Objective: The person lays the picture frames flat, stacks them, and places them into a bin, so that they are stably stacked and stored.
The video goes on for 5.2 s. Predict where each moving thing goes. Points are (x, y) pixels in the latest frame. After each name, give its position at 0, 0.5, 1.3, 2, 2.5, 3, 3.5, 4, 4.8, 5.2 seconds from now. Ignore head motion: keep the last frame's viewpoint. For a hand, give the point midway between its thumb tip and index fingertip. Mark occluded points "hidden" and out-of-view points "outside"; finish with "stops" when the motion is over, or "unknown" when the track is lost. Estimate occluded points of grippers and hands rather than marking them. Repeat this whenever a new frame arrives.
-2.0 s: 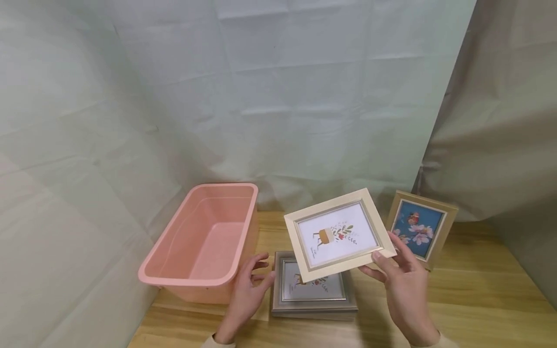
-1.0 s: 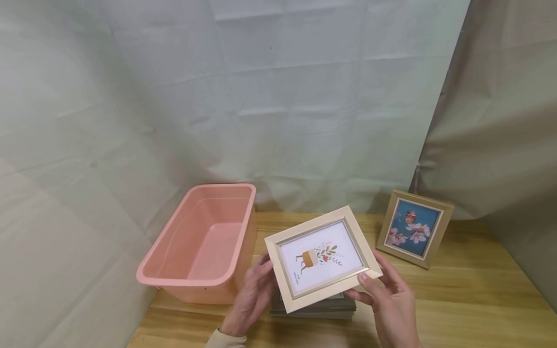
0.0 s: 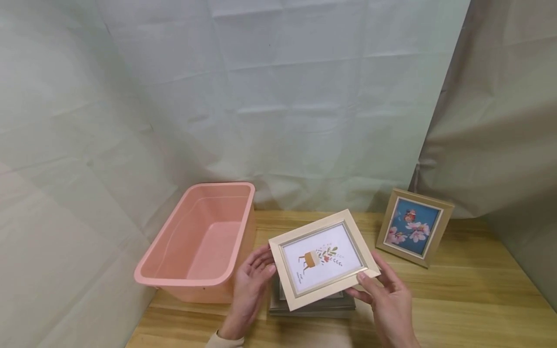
cream picture frame with deer print: (323, 259) (317, 264) (314, 269) stops
left hand: (264, 258) (264, 276) (268, 283) (268, 283) (268, 283) (268, 283) (270, 283) (269, 281) stops
right hand: (354, 263) (345, 271) (339, 283) (334, 285) (333, 285) (333, 285) (333, 284) (333, 284) (378, 264) (424, 243)

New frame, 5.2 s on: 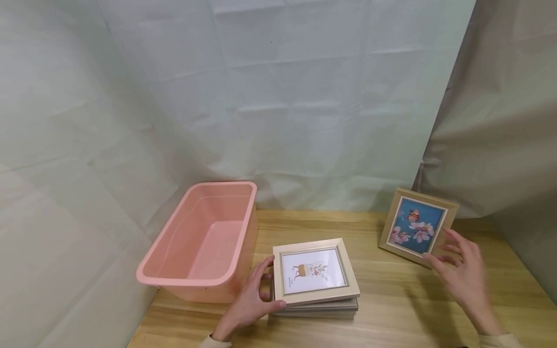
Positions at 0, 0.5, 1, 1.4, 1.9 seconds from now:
right hand: (428, 243) (450, 220) (440, 208) (435, 208) (435, 211)

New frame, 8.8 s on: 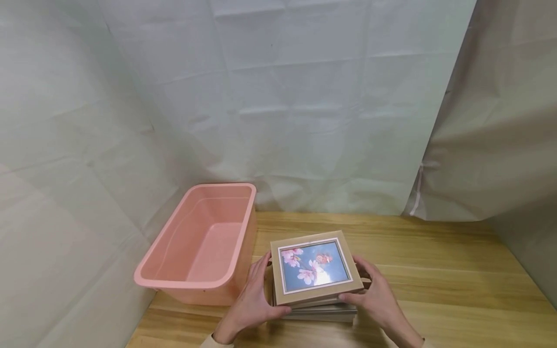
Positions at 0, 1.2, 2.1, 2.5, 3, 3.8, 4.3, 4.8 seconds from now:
pink plastic bin: (202, 243) (202, 243) (202, 243) (202, 243) (202, 243) (203, 243) (229, 214) (267, 202)
left hand: (271, 281) (271, 282) (270, 279) (234, 282) unknown

